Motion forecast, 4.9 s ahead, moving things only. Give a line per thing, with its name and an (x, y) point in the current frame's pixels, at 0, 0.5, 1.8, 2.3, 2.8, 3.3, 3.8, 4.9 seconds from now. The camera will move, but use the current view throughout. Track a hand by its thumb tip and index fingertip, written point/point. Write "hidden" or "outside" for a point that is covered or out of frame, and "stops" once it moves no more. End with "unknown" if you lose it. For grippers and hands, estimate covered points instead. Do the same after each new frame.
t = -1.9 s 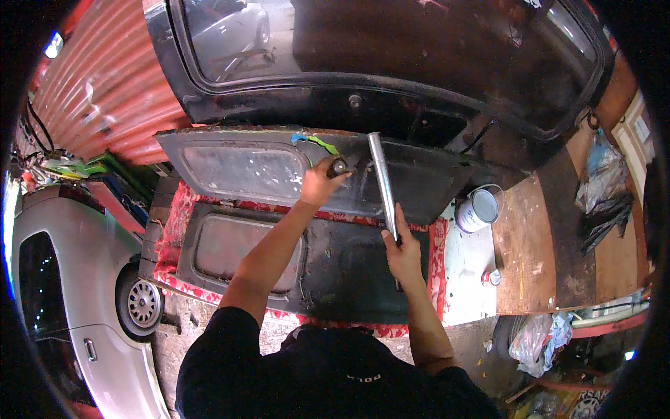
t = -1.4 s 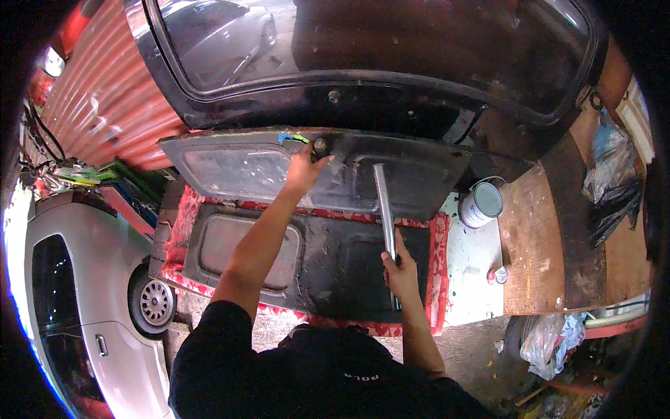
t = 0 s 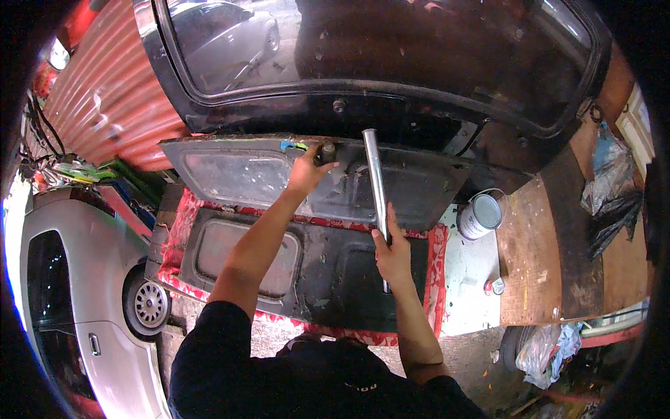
shiny metal pipe: (380, 207) (376, 231) (363, 180) (380, 205) (325, 177) (349, 172) (356, 195) (375, 192)
black-handled screwdriver: (326, 154) (296, 170) (317, 173) (305, 167) (309, 168) (309, 174) (308, 173) (304, 177)
left hand: (336, 162)/(322, 145) (309, 165)/(300, 161) (333, 174)/(322, 166) (320, 164)/(310, 160) (325, 167)/(312, 163) (323, 171)/(312, 170) (324, 168)/(309, 168) (317, 170)/(303, 171)
right hand: (374, 232)/(389, 208) (370, 254)/(384, 230) (372, 217)/(374, 179) (382, 240)/(394, 208) (349, 215)/(339, 179) (369, 211)/(359, 172) (370, 228)/(365, 192) (389, 229)/(389, 193)

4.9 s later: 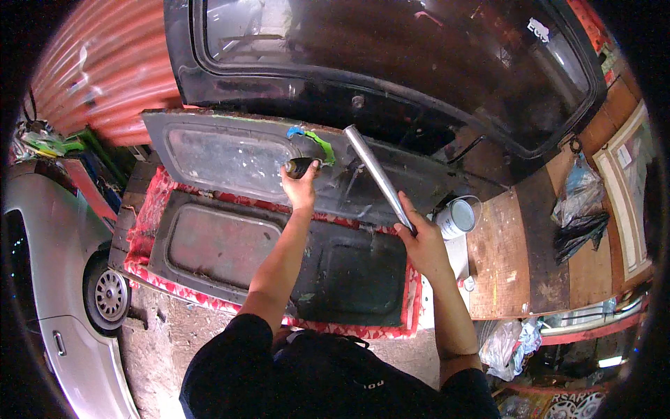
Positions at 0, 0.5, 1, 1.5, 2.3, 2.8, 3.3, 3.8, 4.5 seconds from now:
shiny metal pipe: (387, 191) (390, 193) (391, 200) (378, 200) (374, 187) (385, 209) (384, 229) (375, 216) (366, 199)
black-handled screwdriver: (299, 168) (299, 169) (328, 151) (337, 150) (337, 158) (327, 187) (320, 188) (323, 152) (336, 163)
left hand: (316, 161)/(298, 161) (312, 163)/(295, 162) (339, 164)/(328, 144) (342, 166)/(332, 141) (342, 168)/(333, 147) (330, 193)/(327, 175) (319, 194)/(324, 175) (332, 168)/(321, 148) (341, 174)/(333, 151)
right hand: (397, 227)/(402, 193) (399, 232)/(404, 198) (398, 235)/(406, 203) (377, 224)/(387, 195) (373, 217)/(384, 189) (380, 239)/(394, 214) (379, 258)/(390, 235) (370, 245)/(384, 219) (369, 223)/(382, 194)

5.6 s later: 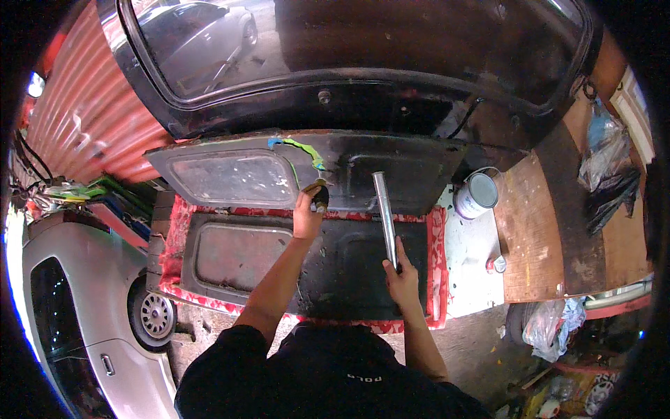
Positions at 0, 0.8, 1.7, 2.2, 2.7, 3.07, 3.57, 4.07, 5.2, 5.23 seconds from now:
shiny metal pipe: (389, 236) (412, 264) (387, 286) (362, 300) (369, 285) (367, 278) (369, 267) (378, 269) (380, 210) (380, 202)
black-handled screwdriver: (319, 198) (296, 204) (281, 268) (257, 276) (248, 240) (252, 184) (280, 127) (327, 146) (328, 159) (328, 158)
left hand: (323, 204)/(318, 186) (310, 206)/(297, 194) (287, 272)/(280, 258) (266, 280)/(258, 267) (258, 244)/(248, 232) (262, 189)/(255, 180) (292, 135)/(282, 119) (333, 160)/(325, 134) (335, 172)/(323, 150) (335, 172)/(323, 150)
right hand: (386, 262)/(397, 240) (409, 283)/(419, 260) (383, 301)/(394, 279) (356, 318)/(369, 296) (364, 304)/(375, 283) (363, 294)/(374, 271) (363, 286)/(376, 262) (370, 285)/(386, 262) (373, 246)/(387, 220) (372, 238)/(387, 212)

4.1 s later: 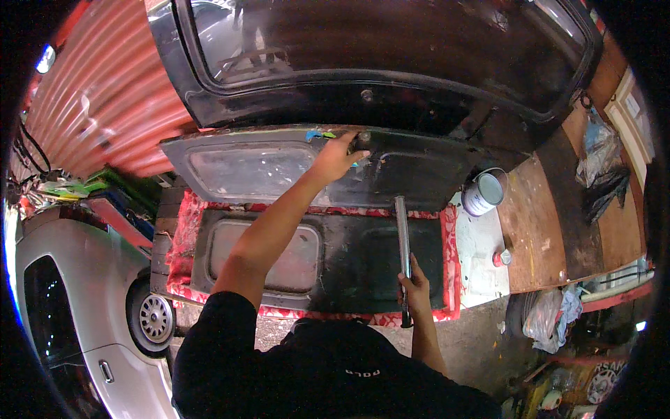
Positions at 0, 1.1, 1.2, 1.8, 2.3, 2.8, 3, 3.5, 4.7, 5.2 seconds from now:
shiny metal pipe: (404, 260) (412, 202) (413, 195) (411, 195) (409, 204) (408, 217) (412, 224) (414, 230) (392, 231) (406, 229)
black-handled screwdriver: (360, 142) (358, 155) (359, 154) (346, 148) (349, 152) (372, 174) (372, 183) (375, 183) (373, 177) (374, 175)
left hand: (367, 155)/(358, 131) (366, 167)/(353, 147) (366, 168)/(353, 147) (358, 158)/(342, 139) (357, 164)/(348, 144) (369, 186)/(374, 166) (368, 193)/(378, 175) (369, 190)/(381, 174) (366, 186)/(374, 166) (369, 186)/(373, 165)
right hand: (399, 275)/(411, 254) (406, 236)/(417, 212) (406, 228)/(419, 204) (407, 219)/(418, 195) (405, 226)/(416, 201) (405, 236)/(415, 212) (408, 243)/(418, 221) (411, 247)/(421, 225) (390, 244)/(403, 226) (399, 242)/(412, 227)

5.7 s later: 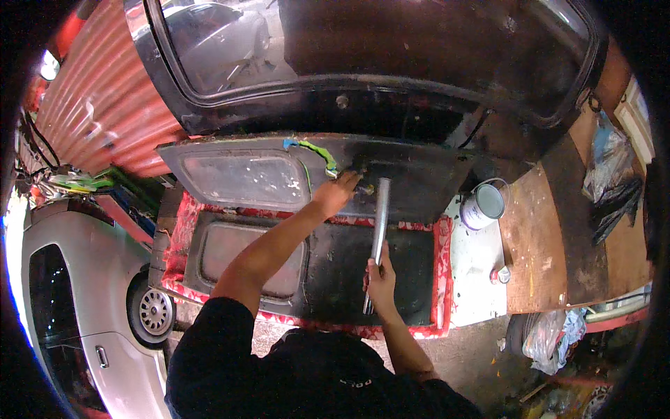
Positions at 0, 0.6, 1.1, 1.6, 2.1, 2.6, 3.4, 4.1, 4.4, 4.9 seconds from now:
shiny metal pipe: (378, 244) (377, 240) (386, 245) (395, 246) (398, 237) (391, 224) (389, 241) (365, 217) (367, 223) (379, 224)
black-handled screwdriver: (357, 186) (356, 183) (338, 198) (344, 198) (349, 178) (345, 181) (319, 208) (301, 169) (306, 156) (308, 155)
left hand: (353, 194)/(358, 174) (350, 193)/(354, 172) (334, 209)/(340, 189) (339, 209)/(348, 191) (349, 189)/(346, 167) (347, 191)/(344, 169) (326, 216)/(316, 202) (308, 172)/(301, 141) (307, 165)/(307, 142) (305, 162)/(306, 147)
right hand: (373, 259)/(389, 241) (370, 258)/(385, 238) (379, 263)/(394, 242) (388, 262)/(402, 242) (392, 258)/(407, 233) (385, 250)/(397, 227) (383, 262)/(398, 238) (352, 238)/(360, 229) (352, 244)/(362, 237) (358, 246)/(372, 234)

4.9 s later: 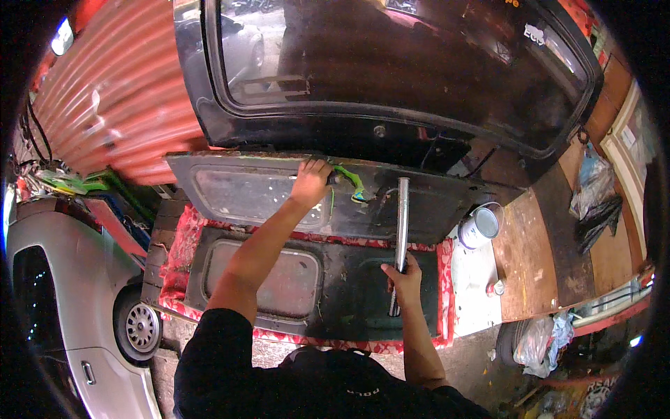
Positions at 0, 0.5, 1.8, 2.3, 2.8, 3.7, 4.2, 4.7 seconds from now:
shiny metal pipe: (401, 245) (401, 250) (395, 175) (397, 169) (398, 169) (400, 219) (385, 291) (369, 293)
black-handled screwdriver: (331, 178) (330, 179) (330, 181) (328, 187) (299, 201) (283, 263) (289, 293) (286, 290)
jagged dark sheet-metal piece: (353, 216) (353, 216) (345, 212) (336, 212) (309, 209) (320, 258) (326, 298) (328, 309)
left hand: (328, 184)/(330, 170) (328, 186)/(330, 170) (334, 188)/(330, 172) (330, 192)/(329, 178) (296, 207)/(302, 196) (297, 262)/(290, 262) (300, 295)/(294, 295) (299, 297)/(291, 294)
right hand: (383, 266)/(394, 254) (385, 267)/(396, 258) (384, 185)/(393, 188) (388, 172)/(396, 175) (389, 173)/(397, 177) (389, 227)/(396, 231) (375, 297)/(381, 301) (352, 302)/(361, 301)

